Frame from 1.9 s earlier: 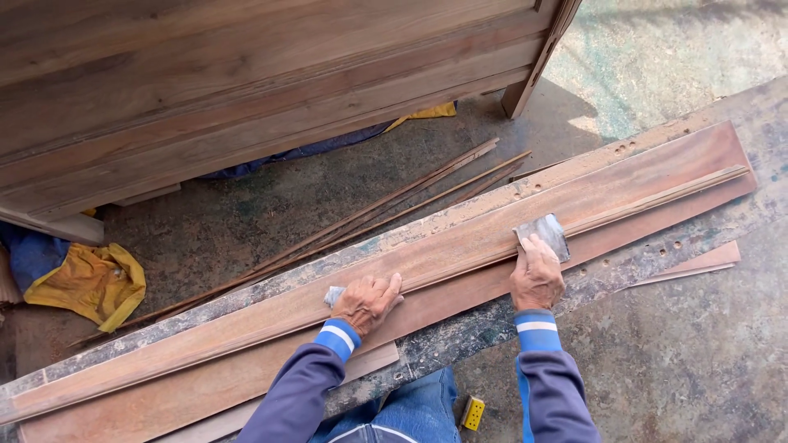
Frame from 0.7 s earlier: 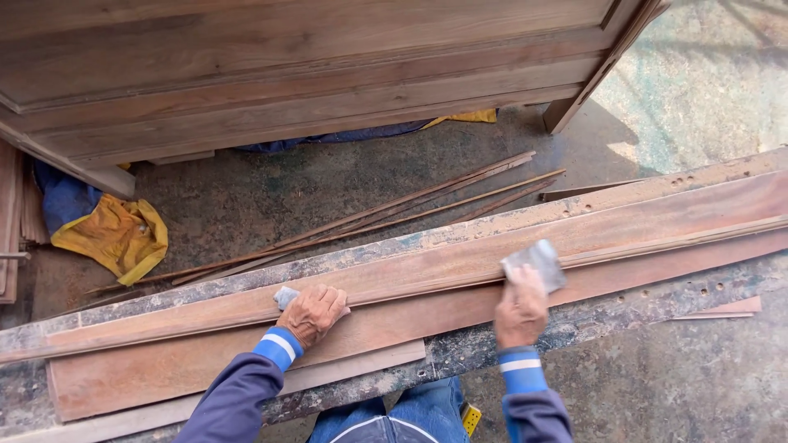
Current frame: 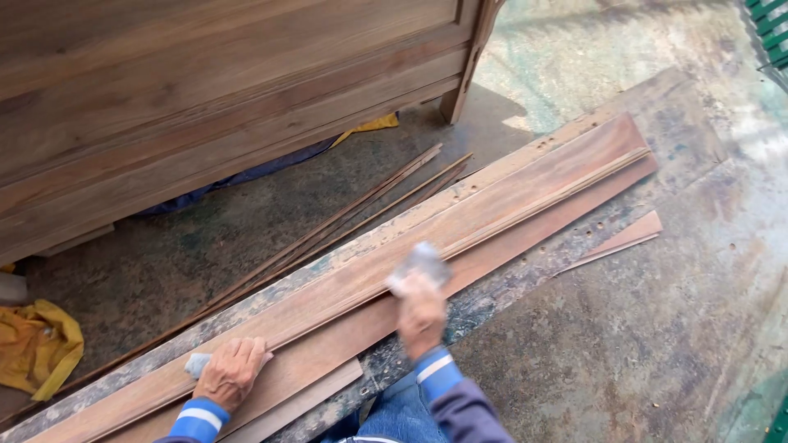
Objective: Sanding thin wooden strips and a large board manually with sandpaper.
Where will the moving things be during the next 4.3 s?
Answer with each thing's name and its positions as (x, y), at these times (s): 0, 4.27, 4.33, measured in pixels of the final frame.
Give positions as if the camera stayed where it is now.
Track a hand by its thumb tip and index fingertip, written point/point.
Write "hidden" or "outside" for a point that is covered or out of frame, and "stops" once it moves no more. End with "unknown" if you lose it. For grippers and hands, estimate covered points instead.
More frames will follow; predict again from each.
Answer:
pale thin wooden strip: (323, 325) hidden outside
rolled piece of sandpaper: (199, 365) outside outside
left hand: (269, 357)/(261, 339) outside outside

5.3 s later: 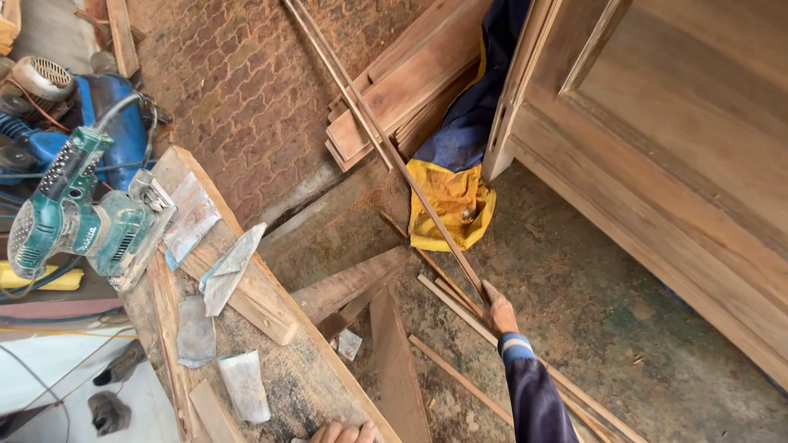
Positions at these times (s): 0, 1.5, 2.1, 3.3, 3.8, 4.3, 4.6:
reddish grooved wooden strip: hidden hidden hidden (500, 371) (504, 367) (463, 416) outside
right hand: (485, 303)/(485, 283) outside outside outside outside/(591, 431) outside outside

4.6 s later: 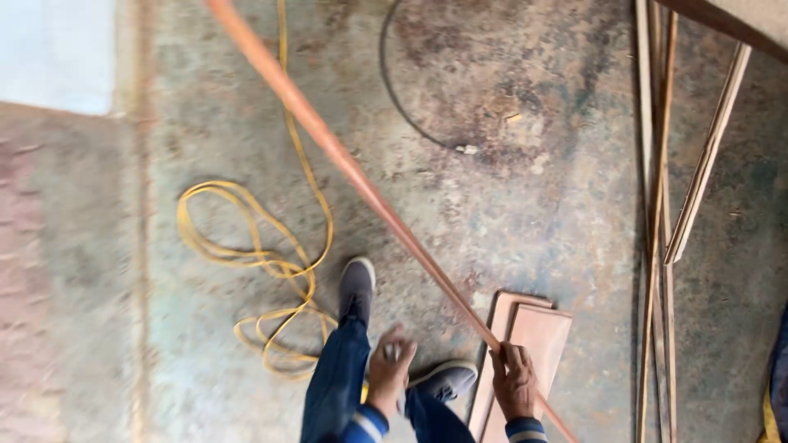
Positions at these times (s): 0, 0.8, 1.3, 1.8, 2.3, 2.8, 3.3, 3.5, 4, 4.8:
reddish grooved wooden strip: (400, 228) outside outside outside outside outside outside outside outside outside
rolled piece of sandpaper: (392, 352) hidden hidden outside outside outside hidden hidden hidden outside
right hand: (495, 352)/(501, 348) outside unknown

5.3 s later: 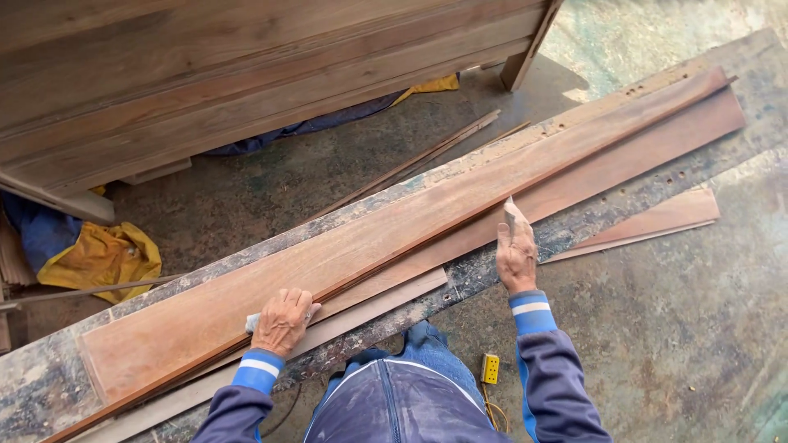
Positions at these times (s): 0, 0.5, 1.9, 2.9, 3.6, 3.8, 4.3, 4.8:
reddish grooved wooden strip: (400, 255) (400, 250) (444, 228) (414, 241) (419, 240) stops
grey sandpaper sheet: (513, 214) (503, 208) (560, 154) (544, 152) (413, 229) (553, 158) (547, 157) (562, 153)
rolled piece of sandpaper: (255, 322) (254, 310) hidden (255, 306) (256, 312) (254, 312) (256, 303) (258, 302)
right hand: (504, 223)/(511, 204) (471, 216)/(479, 197) (524, 166)/(520, 157) (499, 182)/(497, 164) (410, 249)/(402, 224) (519, 180)/(513, 162) (513, 176)/(513, 159) (526, 173)/(526, 154)

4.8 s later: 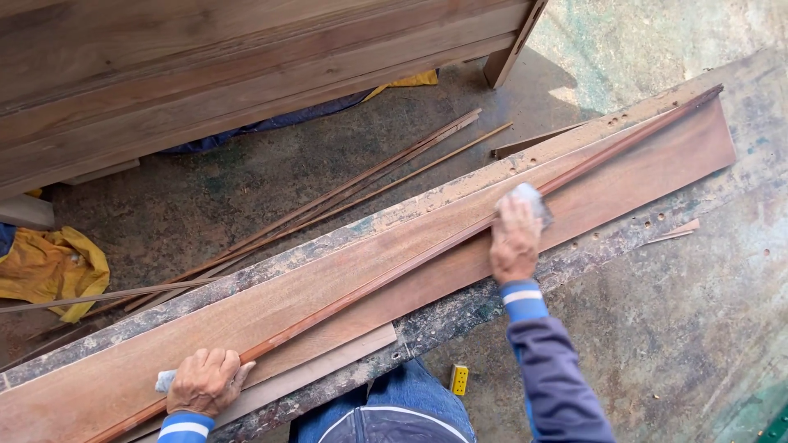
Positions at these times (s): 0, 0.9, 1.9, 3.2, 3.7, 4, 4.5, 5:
reddish grooved wooden strip: (369, 287) (364, 288) (352, 298) (355, 315) (337, 322) (346, 324) (339, 322) (365, 300)
grey sandpaper sheet: (527, 206) (429, 242) (398, 276) (486, 251) (405, 287) (416, 282) (439, 270) (486, 243)
rolled piece of sandpaper: (167, 381) (162, 383) (160, 390) (166, 400) (166, 395) (167, 400) (167, 402) (162, 396)
left hand: (250, 364)/(231, 360) (247, 365)/(228, 359) (240, 362)/(234, 331) (255, 375)/(231, 371) (255, 374)/(231, 370) (254, 374)/(230, 371) (256, 376)/(232, 371) (249, 373)/(228, 363)
right hand: (487, 226)/(487, 204) (421, 263)/(410, 247) (405, 289)/(392, 270) (450, 272)/(454, 248) (404, 320)/(387, 298) (416, 312)/(391, 295) (433, 298)/(411, 282) (470, 268)/(462, 248)

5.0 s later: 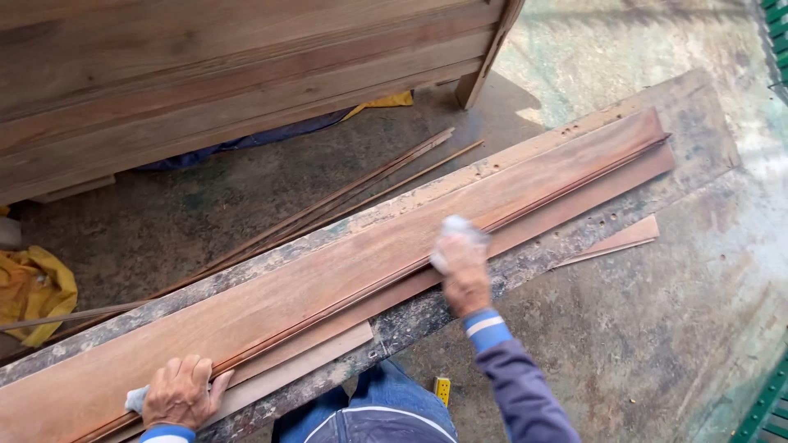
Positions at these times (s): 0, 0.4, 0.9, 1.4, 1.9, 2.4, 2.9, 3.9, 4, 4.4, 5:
reddish grooved wooden strip: (345, 302) (345, 303) (342, 302) (338, 300) (335, 299) (328, 306) (317, 310) (311, 317) (320, 310) (334, 302) (331, 303)
grey sandpaper sheet: (458, 240) (404, 275) (399, 281) (383, 279) (383, 272) (373, 278) (363, 279) (342, 294) (417, 258) (348, 288) (384, 261)
right hand: (444, 265)/(436, 245) (404, 296)/(391, 274) (397, 304)/(381, 285) (381, 303)/(369, 284) (381, 297)/(369, 281) (366, 302)/(357, 283) (349, 298)/(346, 283) (326, 313)/(325, 296) (383, 274)/(386, 259) (342, 306)/(336, 286) (369, 284)/(359, 272)

